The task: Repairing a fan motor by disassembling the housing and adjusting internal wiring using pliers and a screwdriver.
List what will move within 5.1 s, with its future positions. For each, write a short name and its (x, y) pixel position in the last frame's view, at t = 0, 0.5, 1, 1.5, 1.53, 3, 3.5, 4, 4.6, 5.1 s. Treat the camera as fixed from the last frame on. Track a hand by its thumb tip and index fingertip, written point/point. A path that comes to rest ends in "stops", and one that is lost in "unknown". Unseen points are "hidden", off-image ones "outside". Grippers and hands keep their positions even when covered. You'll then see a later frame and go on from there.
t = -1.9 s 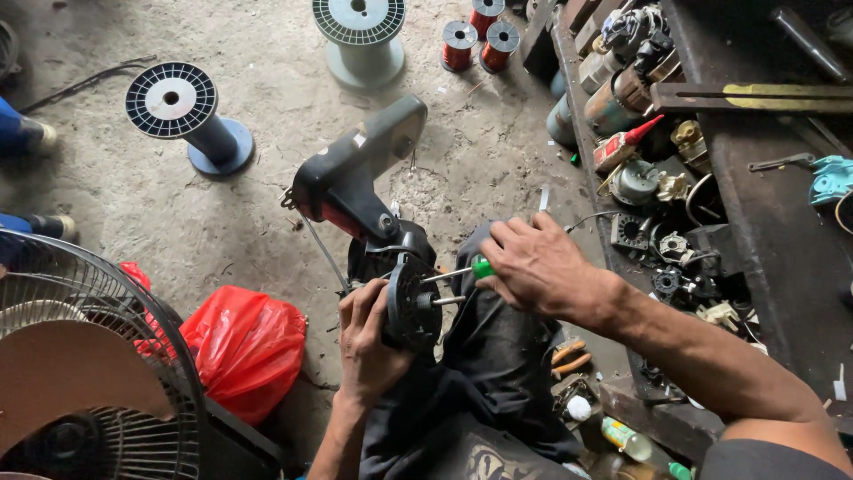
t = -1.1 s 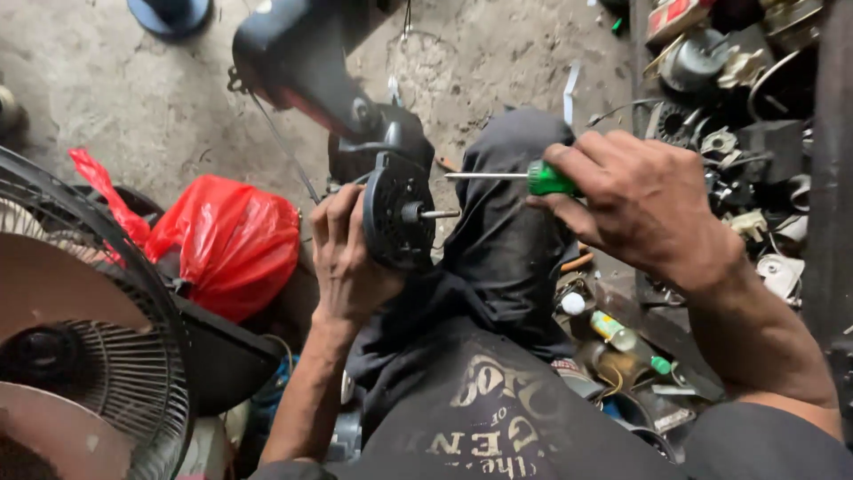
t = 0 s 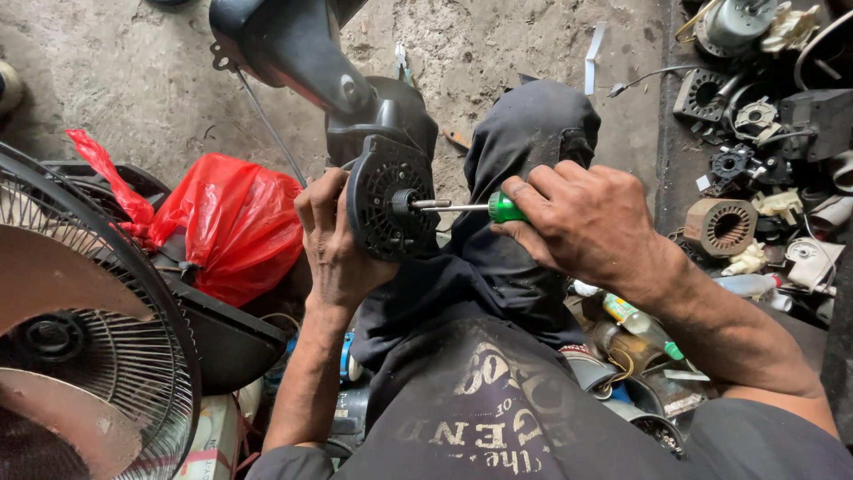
green-handled screwdriver: (498, 207) (494, 203) (494, 202) (488, 197) (489, 196) (460, 197) (457, 177) (457, 180) (468, 219) (485, 219)
left hand: (398, 216)/(368, 167) (404, 219)/(373, 168) (411, 231)/(381, 181) (397, 224)/(371, 181) (396, 223)/(370, 180) (401, 223)/(371, 173) (402, 224)/(374, 172) (399, 219)/(369, 165) (397, 217)/(363, 167) (400, 222)/(372, 171)
right hand: (501, 216)/(519, 185) (487, 212)/(526, 180) (500, 200)/(513, 164) (501, 207)/(509, 171) (499, 199)/(513, 171) (451, 205)/(480, 165) (457, 184)/(483, 142) (474, 148)/(493, 149) (467, 227)/(489, 189) (489, 229)/(505, 200)

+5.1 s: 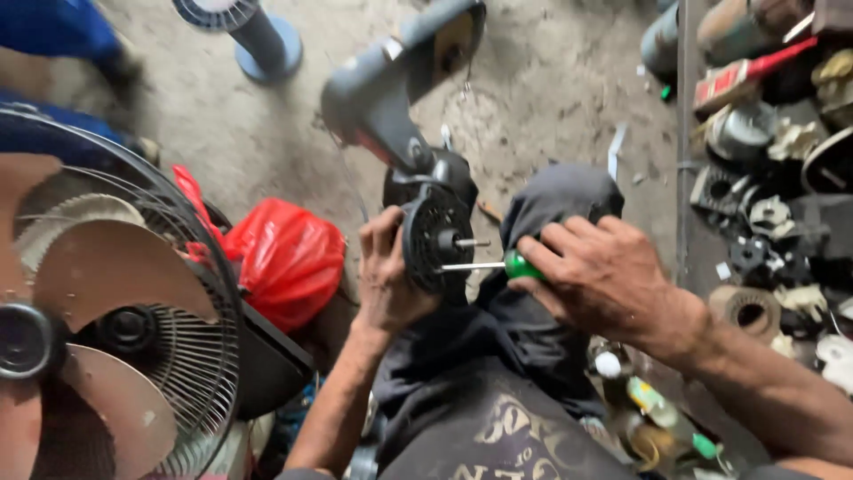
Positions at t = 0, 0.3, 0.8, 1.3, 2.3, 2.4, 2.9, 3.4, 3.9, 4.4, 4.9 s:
green-handled screwdriver: (516, 265) (516, 267) (517, 263) (514, 269) (506, 227) (504, 227) (516, 228) (518, 239) (508, 248) (551, 234) (516, 249)
fan motor with black mounting base: (411, 152) (413, 155) (418, 155) (414, 161) (396, 157) (395, 156) (395, 156) (390, 160) (377, 163) (359, 170) (413, 159)
round black vented motor cover: (437, 240) (443, 242) (448, 244) (440, 238) (419, 246) (420, 245) (417, 246) (414, 248) (390, 246) (404, 250) (466, 227)
left hand: (438, 262)/(422, 215) (447, 269)/(432, 221) (454, 269)/(434, 215) (450, 271)/(430, 214) (430, 266)/(410, 216) (428, 268)/(410, 217) (428, 272)/(408, 218) (426, 272)/(401, 222) (415, 272)/(383, 221) (409, 271)/(386, 239) (457, 259)/(425, 225)
right hand: (518, 275)/(535, 251) (526, 266)/(532, 245) (524, 256)/(541, 240) (508, 275)/(540, 248) (505, 232)/(526, 202) (504, 231)/(521, 202) (504, 236)/(538, 211) (508, 248)/(538, 224) (504, 256)/(518, 225) (525, 254)/(540, 223) (484, 252)/(495, 224)

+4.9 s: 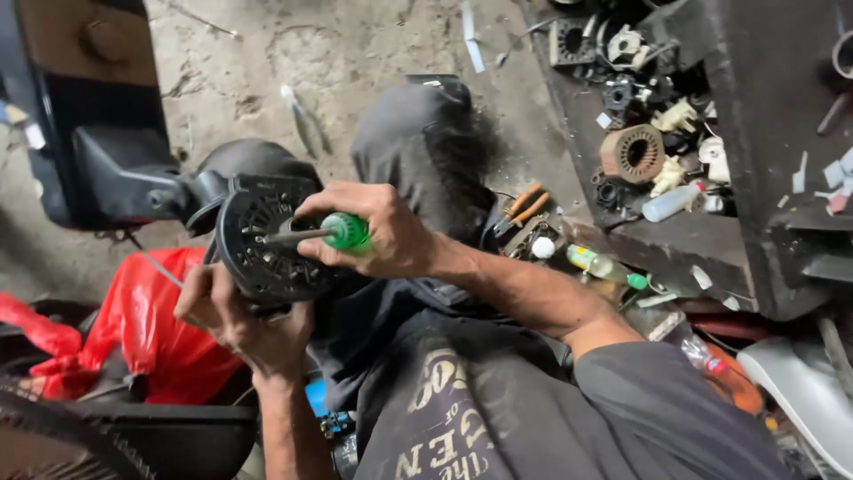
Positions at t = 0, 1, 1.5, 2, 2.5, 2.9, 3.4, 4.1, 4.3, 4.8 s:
green-handled screwdriver: (339, 232) (505, 143) (456, 200) (367, 235) (416, 165) (401, 128) (486, 42) (405, 177) (405, 176) (426, 176)
fan motor with black mounting base: (167, 197) (210, 182) (189, 163) (258, 185) (254, 185) (371, 278) (342, 272) (339, 293) stops
round black vented motor cover: (271, 240) (478, 172) stops
left hand: (298, 266)/(231, 258) (318, 276)/(254, 251) (282, 241)/(243, 221) (247, 209)/(249, 159) (274, 224)/(236, 157) (374, 284)/(367, 264) (331, 288)/(315, 314) (282, 178)/(291, 163) (281, 176)/(289, 161) (290, 167)/(300, 175)
right hand: (306, 254)/(302, 219) (483, 141)/(497, 144) (411, 201)/(407, 198) (342, 266)/(332, 227) (369, 167)/(343, 161) (367, 151)/(388, 157) (464, 69)/(472, 17) (407, 202)/(401, 166) (413, 193)/(405, 160) (437, 164)/(428, 173)

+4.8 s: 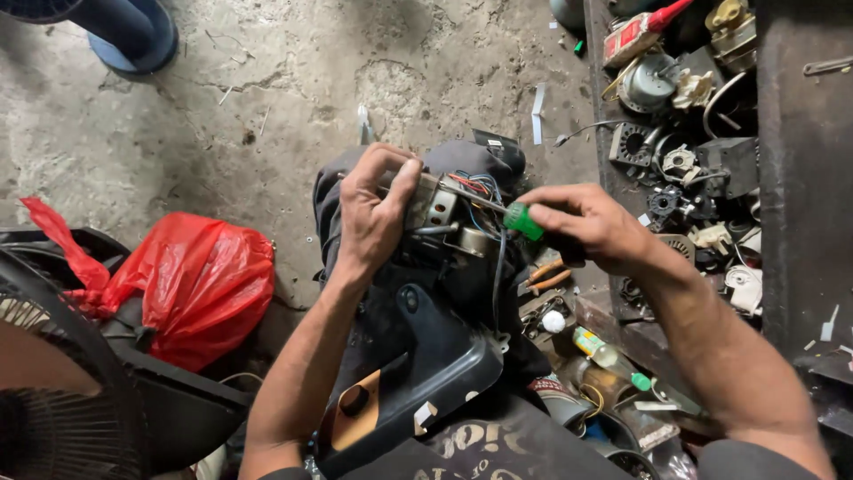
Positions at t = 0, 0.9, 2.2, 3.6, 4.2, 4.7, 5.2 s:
green-handled screwdriver: (517, 219) (512, 225) (492, 218) (509, 199) stops
left hand: (416, 168)/(419, 178) (431, 168)/(412, 188) (414, 164)/(394, 185) (401, 175)/(407, 171) (408, 163)/(412, 161) (410, 157)/(414, 159) (403, 176)/(411, 175)
right hand: (533, 211)/(519, 216) (520, 225)/(506, 216) (501, 228)/(490, 213) (498, 214)/(529, 190) (490, 210)/(520, 187) (495, 214)/(522, 188) (493, 218)/(523, 195)

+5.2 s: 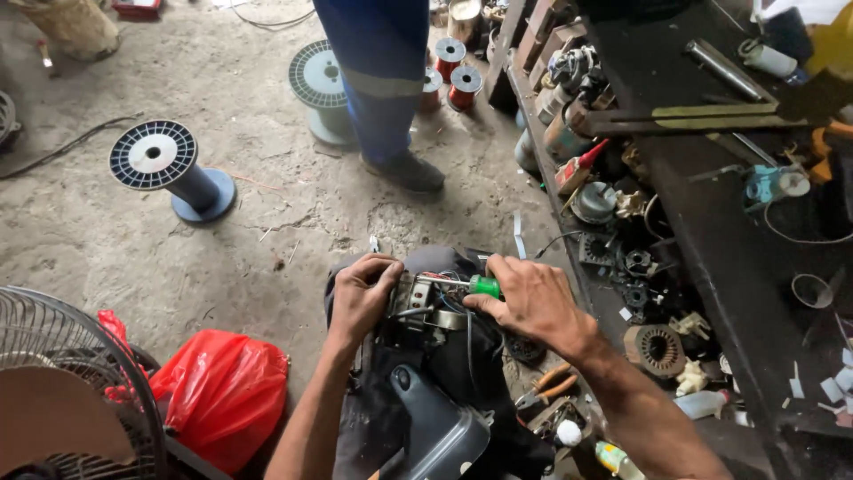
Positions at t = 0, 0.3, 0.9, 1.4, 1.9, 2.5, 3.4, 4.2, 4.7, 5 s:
green-handled screwdriver: (480, 285) (481, 283) (490, 264) (440, 266) (478, 290) (463, 318) (484, 318) (499, 295) (600, 277) (559, 287)
fan motor with black mounting base: (404, 379) (405, 375) (403, 370) (404, 365) (408, 377) (412, 380) (416, 385) (431, 373) (442, 352) (422, 360)
black cup-shaped motor housing: (478, 259) (478, 259) (478, 259) (478, 259) (478, 259) (478, 259) (478, 259) (478, 259) (478, 259) (502, 262)
left hand: (396, 268)/(403, 268) (397, 272)/(402, 266) (391, 268)/(399, 266) (393, 271)/(400, 268) (423, 284)/(432, 276) (423, 288)/(429, 280) (433, 302)/(440, 292) (447, 308)/(447, 289) (395, 283)/(392, 269) (403, 283)/(399, 267)
right hand: (470, 296)/(494, 277) (472, 297)/(495, 274) (473, 276)/(492, 258) (426, 277)/(428, 269) (436, 278)/(430, 271) (443, 287)/(435, 282) (454, 304)/(446, 282) (470, 279)/(466, 281) (571, 271)/(579, 274) (494, 291)/(487, 280)

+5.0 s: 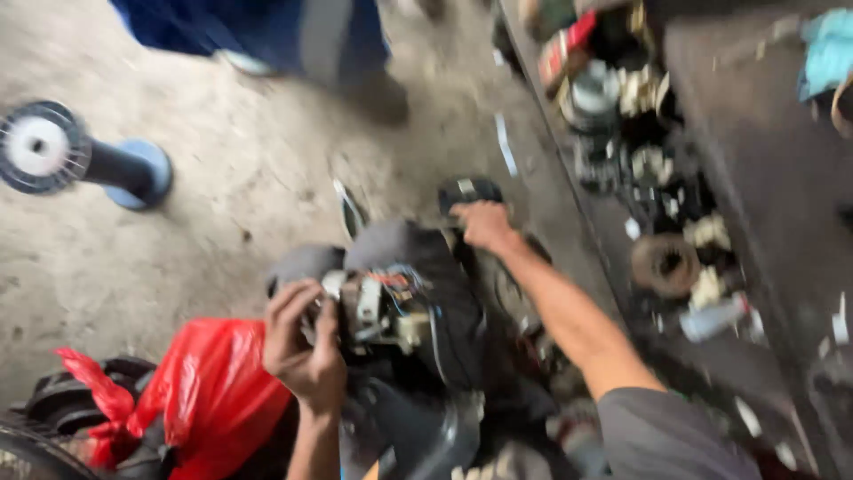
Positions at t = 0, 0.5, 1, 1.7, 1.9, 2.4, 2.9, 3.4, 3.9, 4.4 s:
green-handled screwdriver: (538, 213) (492, 228) (521, 248) (519, 233) (529, 228) (548, 235) (424, 333) (422, 332) (434, 320) (412, 326)
fan motor with black mounting base: (369, 396) (366, 385) (375, 378) (374, 379) (371, 379) (371, 383) (346, 392) (345, 392) (352, 384) (349, 380)
black cup-shaped motor housing: (471, 197) (472, 204) (490, 237) (489, 236) (487, 248) (487, 248) (487, 248) (487, 248) (487, 248) hidden
left hand: (328, 307)/(316, 291) (322, 301)/(315, 287) (334, 284)/(324, 281) (328, 286)/(320, 281) (325, 288)/(316, 281) (298, 307)/(285, 292) (275, 284)/(290, 267) (284, 275)/(318, 266) (305, 258)/(335, 268) (322, 253)/(335, 267)
right hand: (471, 226)/(461, 216) (493, 233)/(495, 220) (505, 259)/(509, 253) (505, 237)/(515, 231) (514, 222)/(523, 223) (534, 254)/(542, 221) (443, 343)/(425, 326) (439, 343)/(424, 326) (450, 314)/(440, 304) (429, 335)/(398, 318)

